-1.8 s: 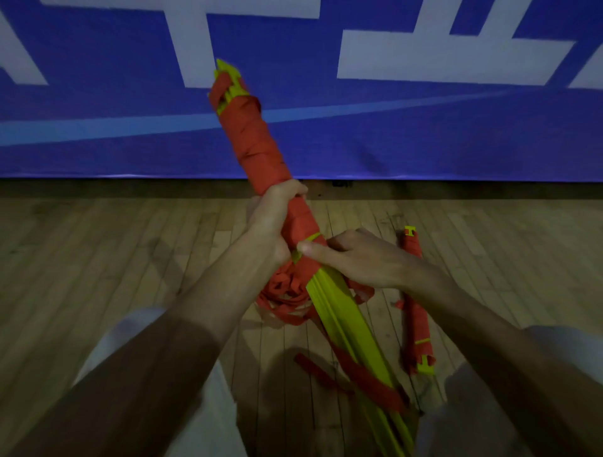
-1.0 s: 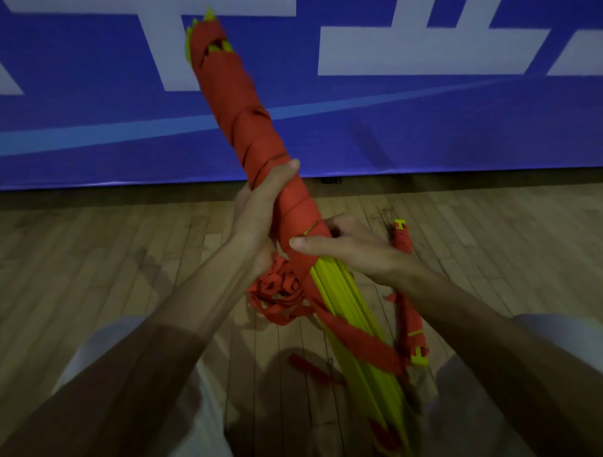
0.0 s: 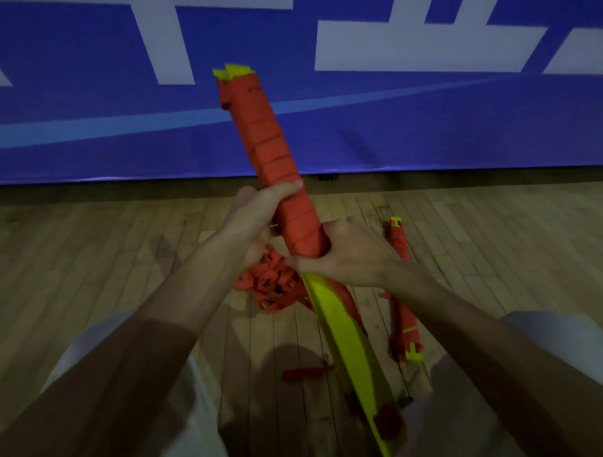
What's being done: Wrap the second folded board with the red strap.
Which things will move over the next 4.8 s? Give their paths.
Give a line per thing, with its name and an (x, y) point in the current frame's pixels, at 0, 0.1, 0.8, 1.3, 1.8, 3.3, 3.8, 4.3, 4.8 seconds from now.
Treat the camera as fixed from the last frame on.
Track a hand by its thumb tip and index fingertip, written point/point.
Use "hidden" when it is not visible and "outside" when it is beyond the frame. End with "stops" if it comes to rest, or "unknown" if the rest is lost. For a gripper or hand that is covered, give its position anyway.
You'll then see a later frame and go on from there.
yellow folded slat bundle wrapped in red: (306, 245) (307, 235) (277, 250) (298, 220) (283, 247) (279, 250) (286, 238) (284, 232) (284, 231)
long loose red strap: (273, 281) (276, 279) (250, 285) (267, 282) (254, 287) (254, 285) (268, 288) (261, 294) (260, 292)
left hand: (300, 184)/(298, 187) (308, 164)/(303, 170) (275, 170)/(252, 180) (291, 164)/(282, 160) (302, 171)/(303, 183) (295, 176)/(285, 188) (277, 180)/(280, 187) (270, 145)/(303, 149) (296, 166)/(278, 175)
right hand: (282, 257)/(315, 261) (284, 243)/(302, 248) (271, 275)/(305, 280) (288, 271)/(302, 268) (280, 271)/(300, 288) (281, 267)/(323, 277) (284, 298)/(320, 283) (293, 294)/(286, 280) (286, 274)/(301, 284)

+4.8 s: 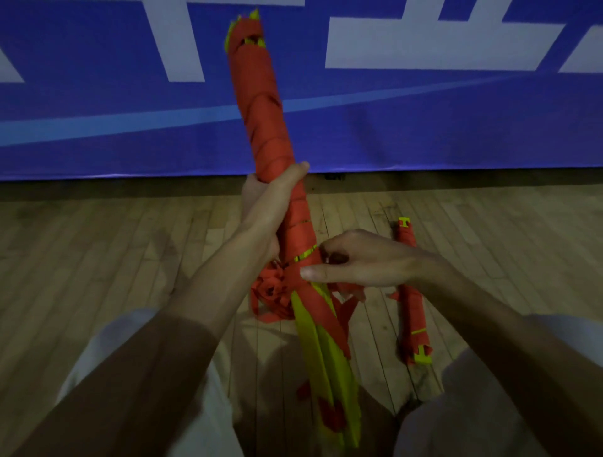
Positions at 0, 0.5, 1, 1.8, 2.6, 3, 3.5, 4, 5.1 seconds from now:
yellow folded slat bundle wrapped in red: (297, 231) (313, 227) (302, 250) (316, 223) (281, 217) (298, 213) (297, 223) (282, 207) (291, 207)
long loose red strap: (273, 292) (287, 292) (275, 293) (293, 292) (281, 298) (290, 296) (278, 303) (265, 305) (269, 306)
left hand: (309, 164)/(290, 173) (306, 171)/(292, 178) (306, 192)/(306, 195) (289, 153)/(289, 164) (286, 169)/(274, 176) (293, 159)/(270, 161) (298, 153)/(308, 152) (306, 164)/(282, 165) (306, 169)/(304, 169)
right hand: (301, 275)/(315, 285) (295, 254)/(328, 264) (305, 239)/(337, 283) (317, 258)/(330, 259) (299, 287)/(339, 283) (310, 282)/(328, 285) (319, 266)/(321, 289) (288, 277)/(321, 288) (290, 244)/(299, 275)

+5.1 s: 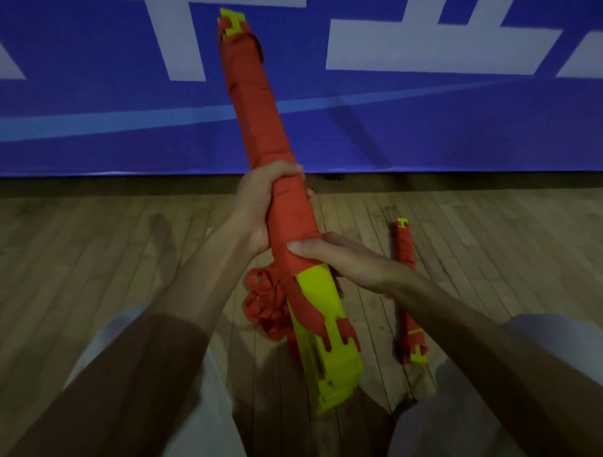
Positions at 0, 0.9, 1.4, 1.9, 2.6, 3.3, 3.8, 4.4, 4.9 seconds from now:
yellow folded slat bundle wrapped in red: (290, 207) (279, 186) (287, 202) (281, 208) (280, 187) (277, 204) (295, 189) (282, 194) (270, 188)
long loose red strap: (268, 303) (276, 309) (264, 309) (268, 310) (279, 324) (263, 318) (270, 319) (264, 322) (286, 319)
left hand: (305, 170)/(304, 170) (276, 135)/(287, 142) (310, 183)/(309, 186) (304, 181)/(288, 187) (291, 144)/(303, 134) (301, 170)/(276, 160) (287, 150)/(298, 159) (299, 167)/(303, 168) (278, 159)/(261, 163)
right hand: (289, 244)/(297, 274) (307, 298)/(284, 271) (300, 308)/(311, 306) (268, 323)/(310, 306) (294, 282)/(282, 270) (278, 289)/(306, 302) (302, 296)/(289, 272) (315, 281)/(332, 287) (309, 305)/(322, 288)

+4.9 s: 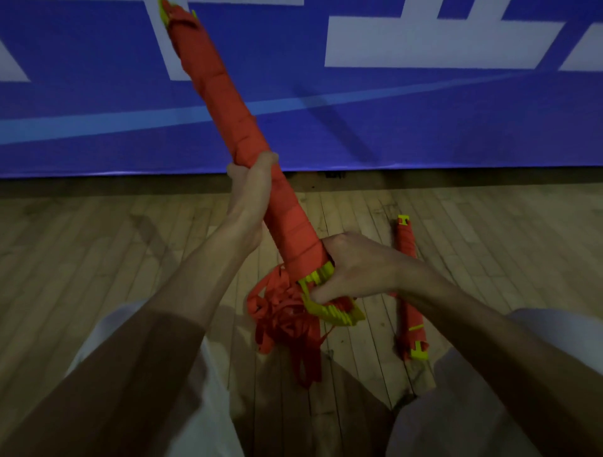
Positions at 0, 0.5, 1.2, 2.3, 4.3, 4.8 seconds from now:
yellow folded slat bundle wrapped in red: (267, 184) (272, 169) (249, 159) (262, 158) (329, 235) (347, 228)
long loose red strap: (283, 313) (279, 316) (274, 319) (270, 319) (305, 313) (369, 266)
left hand: (275, 155)/(258, 160) (287, 137)/(309, 113) (278, 146)/(247, 150) (288, 163)/(283, 161) (319, 199)/(321, 245) (372, 213)/(364, 195)
right hand: (306, 300)/(319, 282) (317, 294)/(289, 264) (262, 295)/(295, 274) (299, 268)/(315, 270) (319, 175)/(340, 173) (365, 138)/(375, 149)

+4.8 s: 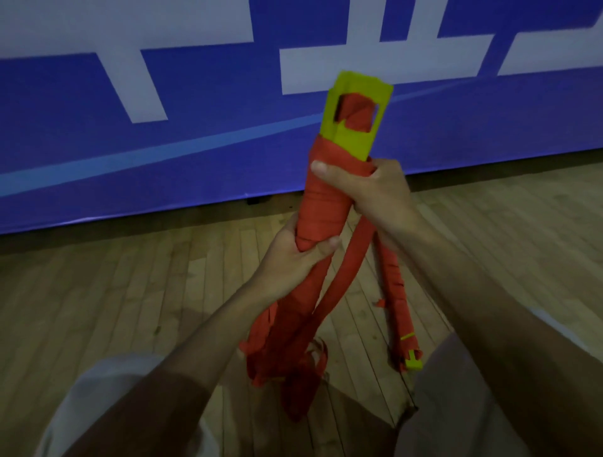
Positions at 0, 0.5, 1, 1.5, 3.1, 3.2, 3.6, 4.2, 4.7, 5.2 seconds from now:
yellow folded slat bundle wrapped in red: (311, 254) (276, 254) (270, 242) (259, 225) (316, 265) (320, 268) (316, 271) (319, 268) (323, 275) (310, 258)
long loose red strap: (334, 292) (316, 278) (316, 267) (300, 284) (340, 338) (346, 340) (348, 324) (265, 365) (365, 329) (335, 307)
left hand: (335, 236)/(326, 219) (290, 200)/(289, 203) (273, 181)/(275, 201) (235, 181)/(240, 175) unknown
right hand: (313, 168)/(323, 178) (321, 182)/(323, 193) (324, 186)/(319, 184) (283, 245)/(280, 255) (315, 157)/(316, 158) (315, 157)/(324, 155) (313, 145)/(326, 174) (314, 160)/(314, 159) (332, 156)/(331, 184) (320, 176)/(319, 149)

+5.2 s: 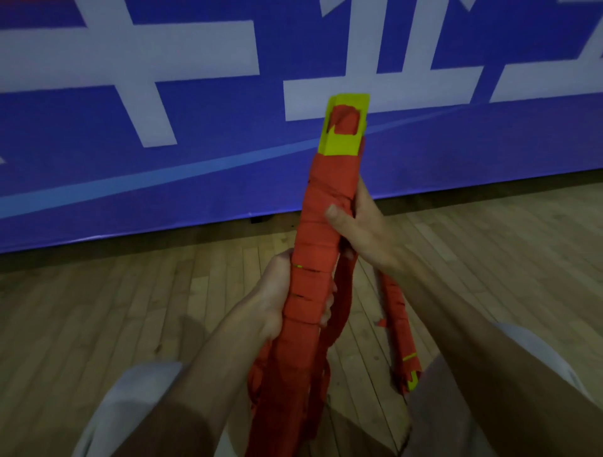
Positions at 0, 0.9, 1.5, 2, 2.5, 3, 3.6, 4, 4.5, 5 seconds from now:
yellow folded slat bundle wrapped in red: (311, 278) (317, 291) (333, 280) (350, 270) (330, 266) (326, 267) (321, 268) (321, 268) (340, 252) (337, 249)
long loose red strap: (334, 325) (359, 347) (271, 383) (353, 322) (270, 380) (327, 379) (335, 343) (264, 373) (329, 354) (273, 373)
left hand: (313, 249)/(334, 287) (341, 277)/(332, 266) (349, 277)/(381, 273) (390, 279)/(359, 263) (349, 304)/(364, 278) (353, 268)/(357, 276) (343, 293)/(334, 271) (336, 297)/(356, 285) (363, 289)/(328, 256) (352, 315)/(355, 288)
right hand: (319, 203)/(319, 176) (325, 195)/(332, 219) (328, 197)/(323, 188) (354, 185)/(365, 189) (340, 180)/(345, 183) (337, 174)/(333, 183) (334, 179)/(343, 196) (320, 186)/(317, 190) (345, 181)/(351, 192) (337, 175)/(343, 159)

